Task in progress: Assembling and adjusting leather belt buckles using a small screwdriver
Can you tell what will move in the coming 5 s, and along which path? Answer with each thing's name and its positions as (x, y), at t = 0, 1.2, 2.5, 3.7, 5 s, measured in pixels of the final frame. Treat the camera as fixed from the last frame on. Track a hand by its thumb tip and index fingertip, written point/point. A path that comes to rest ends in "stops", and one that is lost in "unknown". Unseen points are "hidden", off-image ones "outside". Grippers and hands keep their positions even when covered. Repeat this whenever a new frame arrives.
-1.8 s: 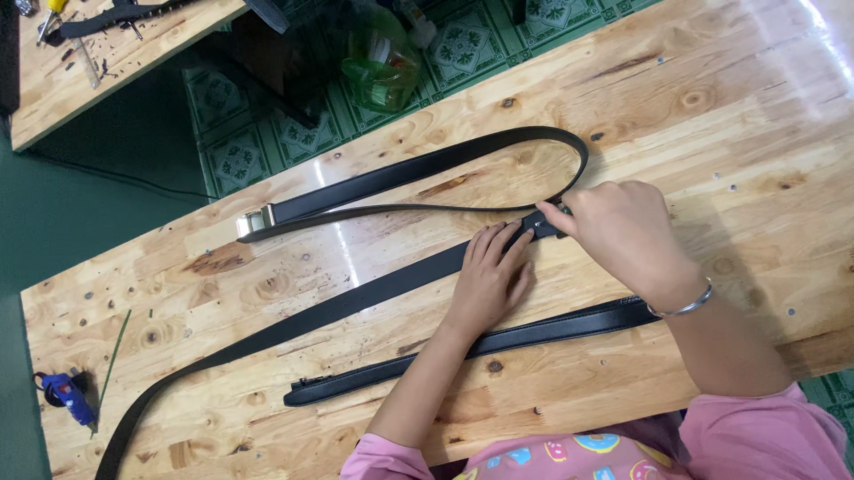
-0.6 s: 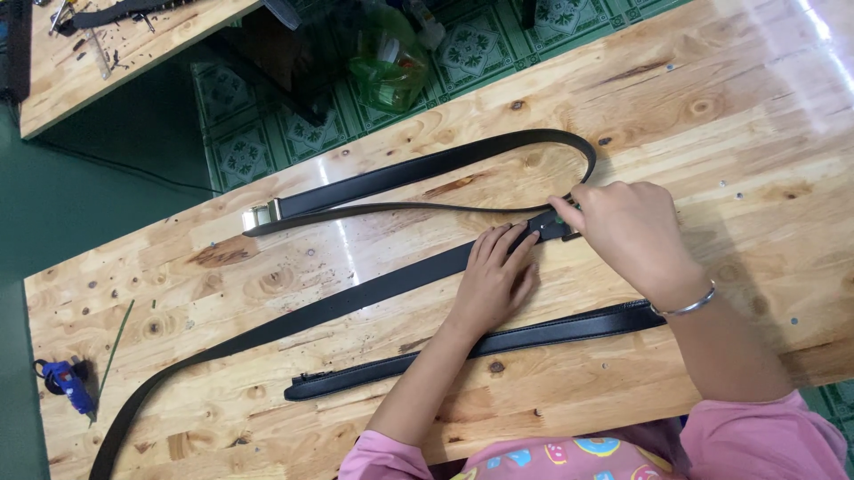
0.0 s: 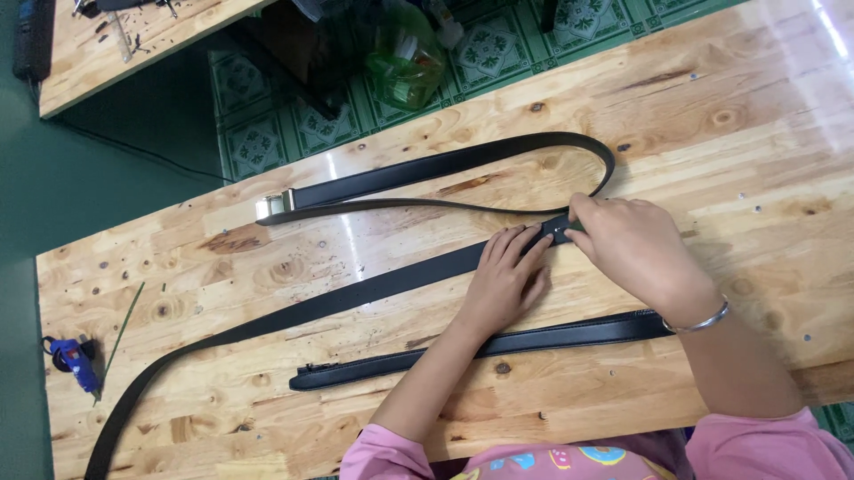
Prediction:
green-handled screwdriver: (574, 223) (573, 223) (573, 209) (570, 203) (611, 216)
left hand: (544, 272)/(552, 238) (544, 272)/(552, 238) (544, 272)/(551, 238) (544, 274)/(552, 238) outside/(592, 473)
right hand: (579, 237)/(578, 220) (564, 224)/(590, 237) (559, 208)/(580, 217) (548, 215)/(563, 206) (610, 211)/(654, 240)

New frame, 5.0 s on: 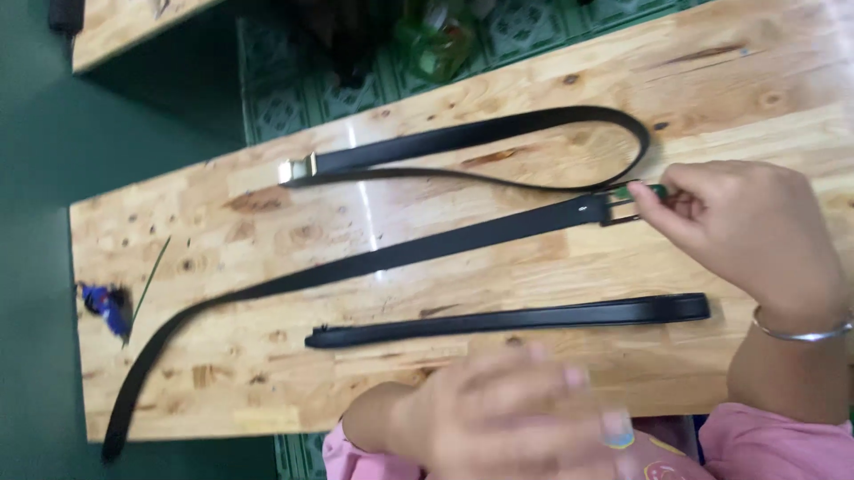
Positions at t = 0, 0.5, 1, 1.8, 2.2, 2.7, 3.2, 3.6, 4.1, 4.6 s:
green-handled screwdriver: (640, 193) (641, 204) (643, 214) (665, 244) (693, 222) (615, 353) (578, 368) (578, 359) (572, 355) (561, 312)
black belt with gold clamp buckle: (480, 132) (480, 132) (480, 132) (475, 130) (502, 104) (516, 144) (506, 148) (505, 148) (505, 149) (490, 152)
right hand: (639, 188)/(684, 220) (645, 189)/(675, 217) (655, 200)/(679, 230) (687, 239)/(703, 255) (730, 236)/(720, 211) (701, 422)/(690, 408) (693, 458)/(633, 421) (665, 440)/(627, 414) (692, 450)/(618, 407) (600, 343)/(585, 312)

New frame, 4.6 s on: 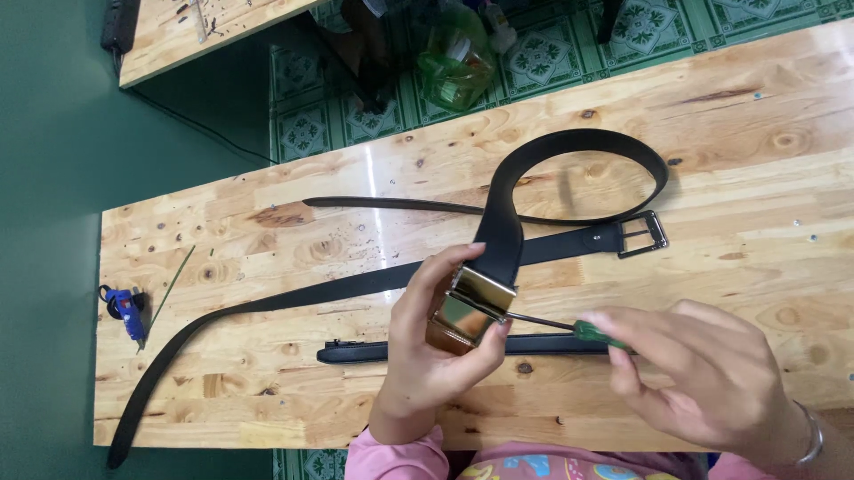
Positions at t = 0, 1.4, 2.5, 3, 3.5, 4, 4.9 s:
green-handled screwdriver: (576, 328) (607, 370) (650, 362) (639, 353) (619, 373) (691, 359) (666, 334)
black belt with gold clamp buckle: (510, 173) (557, 195) (529, 197) (538, 200) (550, 207) (541, 197) (530, 211)
left hand: (504, 319)/(477, 250) (552, 380)/(549, 305) (563, 353)/(548, 284) (568, 365)/(553, 291) (581, 378)/(567, 294) (564, 354)/(540, 274) (570, 371)/(546, 284)
right hand: (614, 360)/(601, 329) (592, 337)/(597, 386) (618, 358)/(598, 368) (607, 349)/(606, 396) (600, 351)/(620, 405) (706, 365)/(677, 394) (608, 359)/(606, 334)

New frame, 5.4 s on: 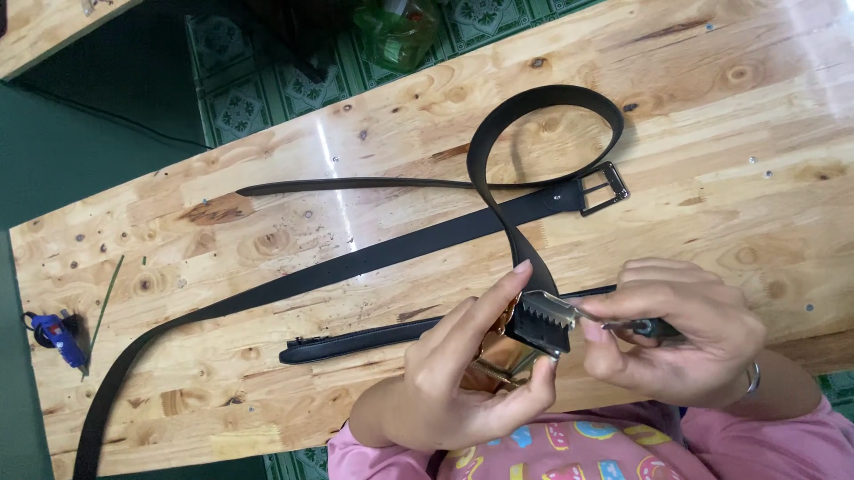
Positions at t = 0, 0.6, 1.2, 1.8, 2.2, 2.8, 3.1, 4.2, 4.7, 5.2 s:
green-handled screwdriver: (640, 327) (596, 365) (586, 379) (593, 391) (586, 393) (586, 377) (581, 349) (809, 327) hidden hidden
black belt with gold clamp buckle: (478, 180) (481, 170) (496, 168) (503, 167) (500, 171) (494, 170) (438, 160) (410, 114) (417, 103) (426, 96)
left hand: (551, 356)/(518, 272) (531, 361)/(498, 276) (542, 379)/(528, 291) (545, 380)/(538, 290) (548, 369)/(535, 280) (551, 361)/(537, 272) (477, 313)/(438, 230) (231, 185)/(255, 169) (284, 162)/(289, 153) (378, 92)/(372, 88)
right hand: (583, 314)/(581, 303) (554, 371)/(547, 318) (550, 347)/(566, 356) (556, 354)/(554, 363) (568, 350)/(552, 352) (563, 346)/(548, 343) (556, 295)/(539, 299) (764, 296)/(717, 264) outside outside

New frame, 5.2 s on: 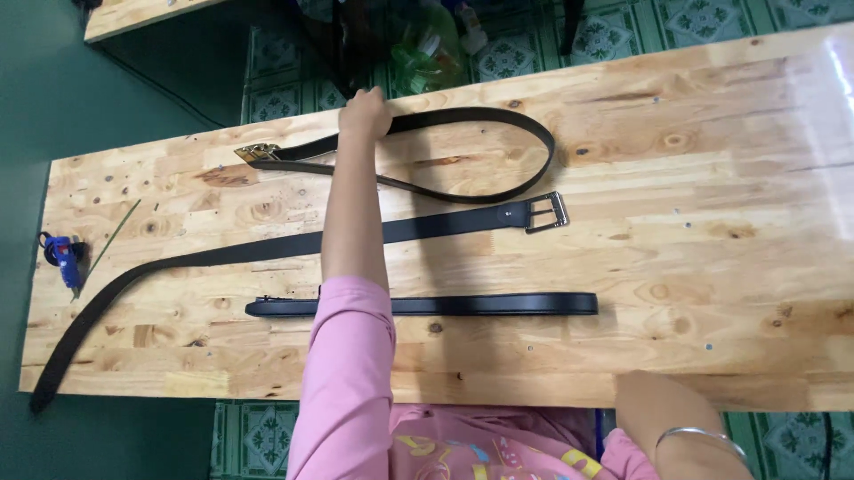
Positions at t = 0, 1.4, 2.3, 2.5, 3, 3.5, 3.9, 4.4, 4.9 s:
green-handled screwdriver: hidden hidden (638, 170) (635, 163) (627, 158) (625, 158) (623, 158) stops
black belt with gold clamp buckle: (420, 119) (409, 120) (411, 146) (413, 151) (417, 142) (415, 145) (415, 145) (416, 154) (412, 156)
left hand: (379, 107)/(376, 104) (399, 110)/(390, 119) (403, 202)/(378, 156) (399, 177)/(378, 161) (428, 182)/(410, 141) (530, 196)/(512, 108) (548, 167)/(527, 111) (555, 157)/(531, 128) (560, 156)/(539, 131)
right hand: outside/(603, 471) (678, 260)/(650, 234) (635, 182)/(641, 168) (635, 178)/(642, 164) (630, 171)/(633, 159) (627, 171)/(630, 161) (625, 175)/(627, 159) stops

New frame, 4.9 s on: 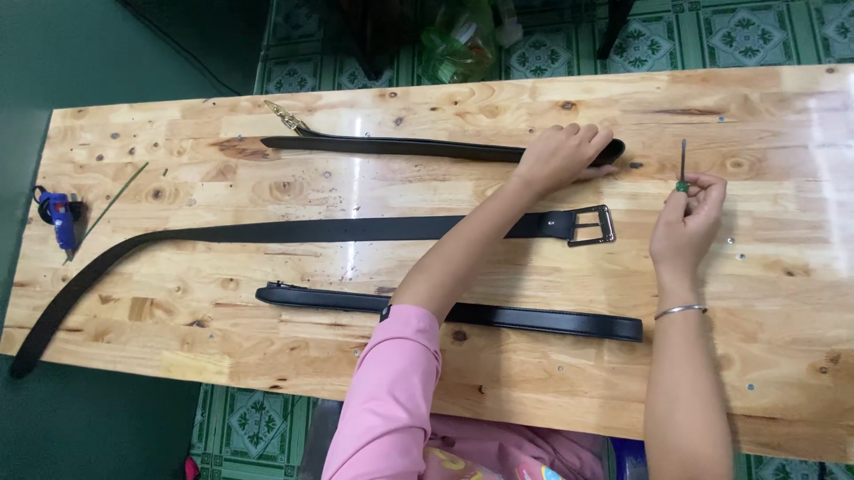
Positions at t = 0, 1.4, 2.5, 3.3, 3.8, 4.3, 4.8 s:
green-handled screwdriver: (682, 179) (682, 181) (615, 213) (617, 204) (613, 214) (607, 216) (600, 219)
left hand: (616, 168)/(597, 139) (611, 177)/(603, 119) (548, 259)/(541, 227) (549, 239)/(546, 210) stops
right hand: (685, 193)/(689, 182) (684, 198)/(699, 178) (608, 210)/(613, 202) (617, 196)/(622, 196) (595, 210)/(599, 211) (594, 211)/(597, 212) (583, 217)/(614, 198)

